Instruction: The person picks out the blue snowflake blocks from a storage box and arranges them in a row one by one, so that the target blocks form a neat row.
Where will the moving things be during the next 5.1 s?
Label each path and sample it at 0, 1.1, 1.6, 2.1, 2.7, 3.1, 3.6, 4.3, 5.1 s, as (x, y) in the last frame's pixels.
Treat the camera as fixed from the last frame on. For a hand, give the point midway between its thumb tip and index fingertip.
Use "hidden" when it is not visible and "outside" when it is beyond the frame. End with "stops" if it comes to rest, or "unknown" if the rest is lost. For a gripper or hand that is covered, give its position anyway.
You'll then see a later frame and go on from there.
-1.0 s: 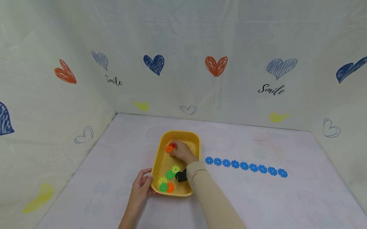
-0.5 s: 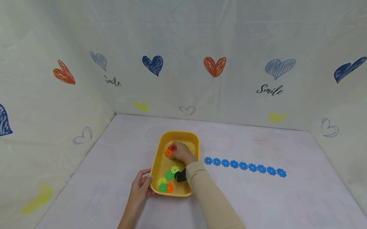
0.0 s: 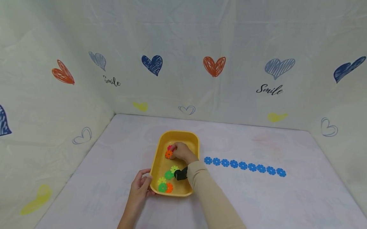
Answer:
blue snowflake block: hidden hidden (165, 171) (165, 171) (166, 168) (169, 157) (184, 153) (227, 154) (264, 170)
orange snowflake block: (169, 155) (172, 167) (174, 174) stops
right hand: (168, 157) (168, 166) (166, 170) (164, 172) (165, 168) (170, 157) (186, 153) (231, 155) (268, 171)

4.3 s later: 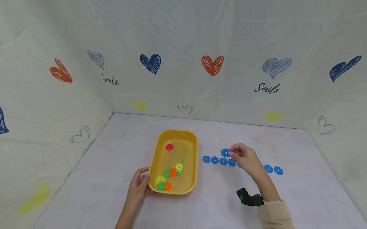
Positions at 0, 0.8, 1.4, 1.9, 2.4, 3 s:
blue snowflake block: (225, 153) (262, 168) (285, 173) (289, 172) stops
right hand: (229, 153) (266, 169) (291, 173) (296, 173) stops

